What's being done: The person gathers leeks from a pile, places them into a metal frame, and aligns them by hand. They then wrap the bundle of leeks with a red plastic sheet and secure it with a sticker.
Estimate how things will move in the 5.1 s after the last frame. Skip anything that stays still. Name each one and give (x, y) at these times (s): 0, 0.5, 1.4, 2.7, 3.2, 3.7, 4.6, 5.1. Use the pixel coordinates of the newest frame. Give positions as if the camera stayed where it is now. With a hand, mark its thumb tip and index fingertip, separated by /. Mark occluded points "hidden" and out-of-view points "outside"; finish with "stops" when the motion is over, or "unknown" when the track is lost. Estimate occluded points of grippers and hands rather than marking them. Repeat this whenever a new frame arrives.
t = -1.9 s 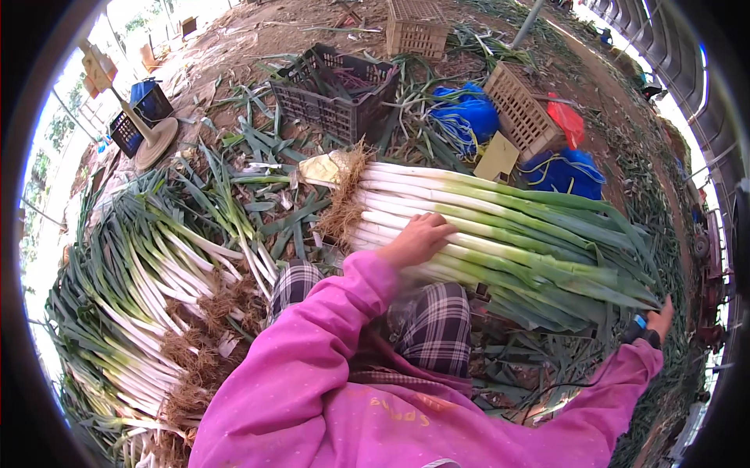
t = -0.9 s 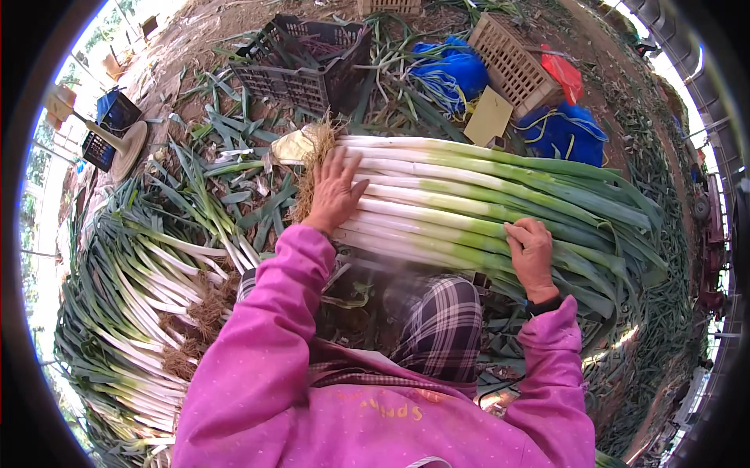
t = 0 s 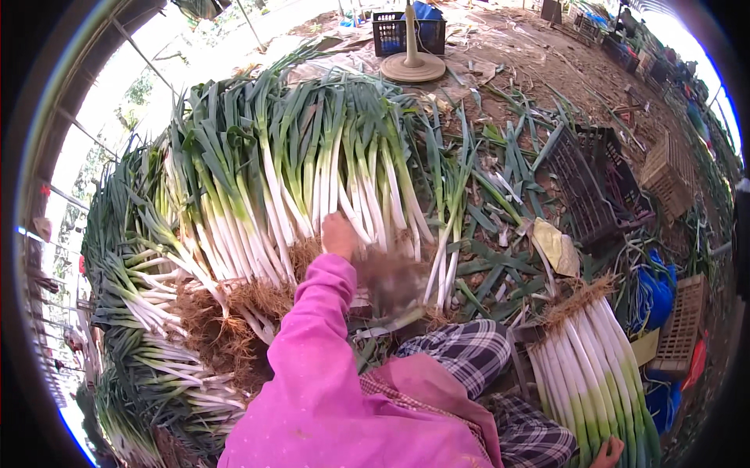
leek with long green leaves: (334, 191) (342, 194) (658, 296) (596, 399) hidden hidden hidden hidden
leek with long green leaves: hidden hidden hidden hidden (386, 183) (358, 175) (345, 192) (432, 210)
left hand: (346, 223)/(341, 215) (356, 247)/(343, 235) (676, 271)/(668, 271) (592, 388)/(602, 383) (576, 305)/(581, 286) (368, 204)/(355, 202) (347, 221)/(339, 216) (418, 229)/(403, 222)

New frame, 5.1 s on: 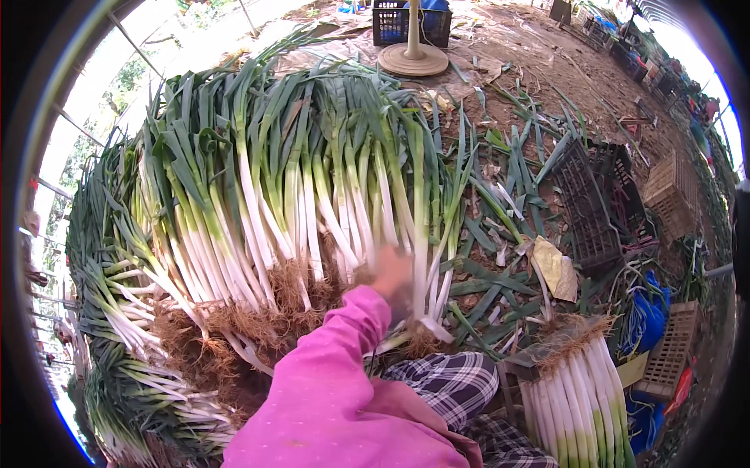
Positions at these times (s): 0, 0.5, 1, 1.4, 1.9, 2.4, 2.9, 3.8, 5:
leek with long green leaves: (420, 222) (426, 240) stops
leek with long green leaves: hidden (360, 199) (459, 226) (639, 370) (588, 430) (586, 435) (577, 417) hidden hidden
left hand: (404, 247)/(387, 238) (366, 205)/(362, 205) (461, 235)/(466, 217) (619, 377)/(640, 368) (587, 424)/(595, 424) (584, 430)/(592, 429) (566, 358)/(572, 355) (375, 229)/(361, 224) (370, 191)/(371, 195)
right hand: outside outside outside/(593, 467) (578, 467)/(591, 461) outside/(587, 463) outside/(601, 460) outside/(593, 461) outside outside/(600, 461)

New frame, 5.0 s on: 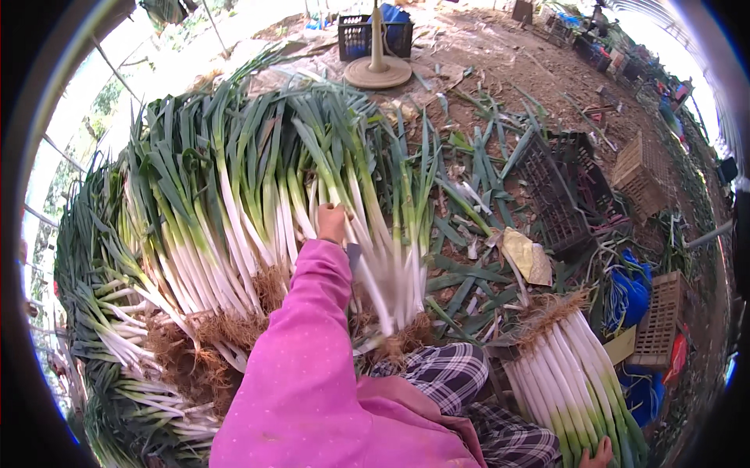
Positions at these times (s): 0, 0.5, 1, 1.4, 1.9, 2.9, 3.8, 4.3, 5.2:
leek with long green leaves: (341, 214) (617, 249) (616, 394) (592, 403) (584, 396) (573, 386) hidden hidden hidden
leek with long green leaves: hidden hidden hidden hidden hidden hidden (347, 207) (350, 210) (391, 220)
left hand: (344, 198)/(346, 202) (640, 204)/(629, 203) (615, 396)/(627, 390) (594, 418)/(602, 411) (577, 367)/(584, 361) (547, 302)/(548, 298) (340, 231)/(336, 227) (348, 202)/(336, 198) (375, 235)/(366, 227)

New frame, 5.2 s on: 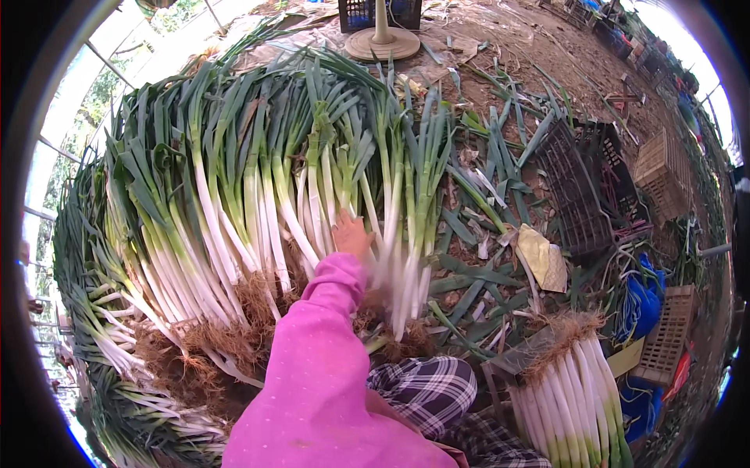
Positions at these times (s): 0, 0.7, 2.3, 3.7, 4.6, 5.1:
thick leek with broad leaves: hidden (380, 207) (594, 411) (617, 431) (589, 427) (590, 404)
left hand: (369, 228)/(358, 218) (380, 227)/(376, 224) (592, 396)/(605, 400) (616, 445)/(631, 433) (595, 431)/(602, 424) (586, 383)/(602, 373)
right hand: outside/(603, 464) outside/(602, 464) outside/(585, 460) outside/(585, 463) outside/(586, 463) (592, 452)/(606, 446)

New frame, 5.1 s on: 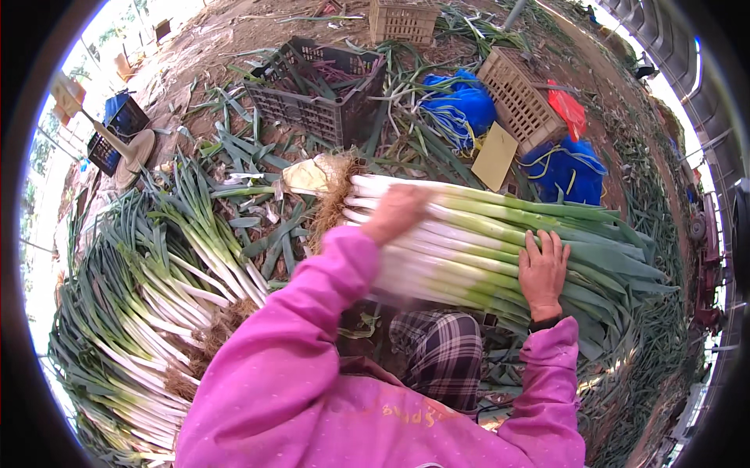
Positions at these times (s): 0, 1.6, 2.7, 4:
thick leek with broad leaves: (463, 219) (470, 227) (505, 228) (505, 228)
left hand: (429, 210)/(432, 189) (377, 206)/(371, 210) (381, 200)/(380, 180) (497, 221)/(503, 215)
right hand: (524, 248)/(532, 229) (518, 252)/(524, 240) stops

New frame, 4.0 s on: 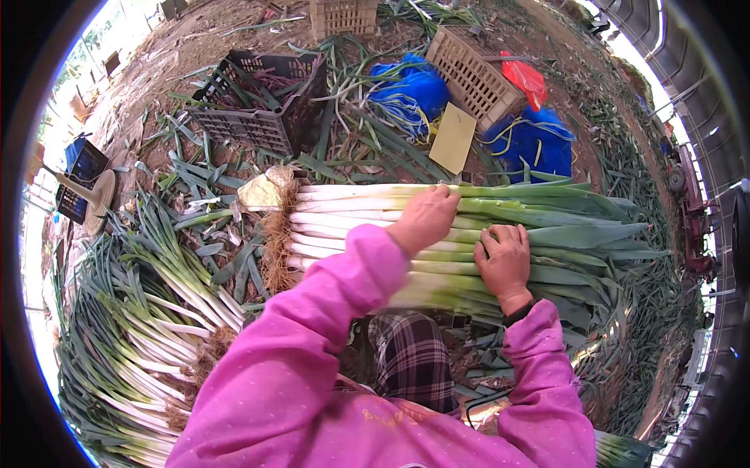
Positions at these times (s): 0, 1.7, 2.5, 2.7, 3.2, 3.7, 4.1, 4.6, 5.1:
leek with long green leaves: (445, 205) (439, 219) (457, 204) (463, 204) (451, 219) (431, 216) (427, 219) (427, 221) (421, 219)
left hand: (452, 212)/(458, 204) (469, 237)/(471, 224) (451, 202)/(453, 193) (461, 202)/(465, 190) (467, 229)/(472, 212) (326, 208)/(328, 197) (316, 213)/(319, 206) (310, 232)/(316, 213) (311, 227)/(300, 211)
right hand: (479, 242)/(485, 233) (482, 249)/(484, 241) (479, 248)/(482, 242) (480, 249)/(483, 242) (482, 248)/(485, 242) (479, 240)/(492, 213) stops

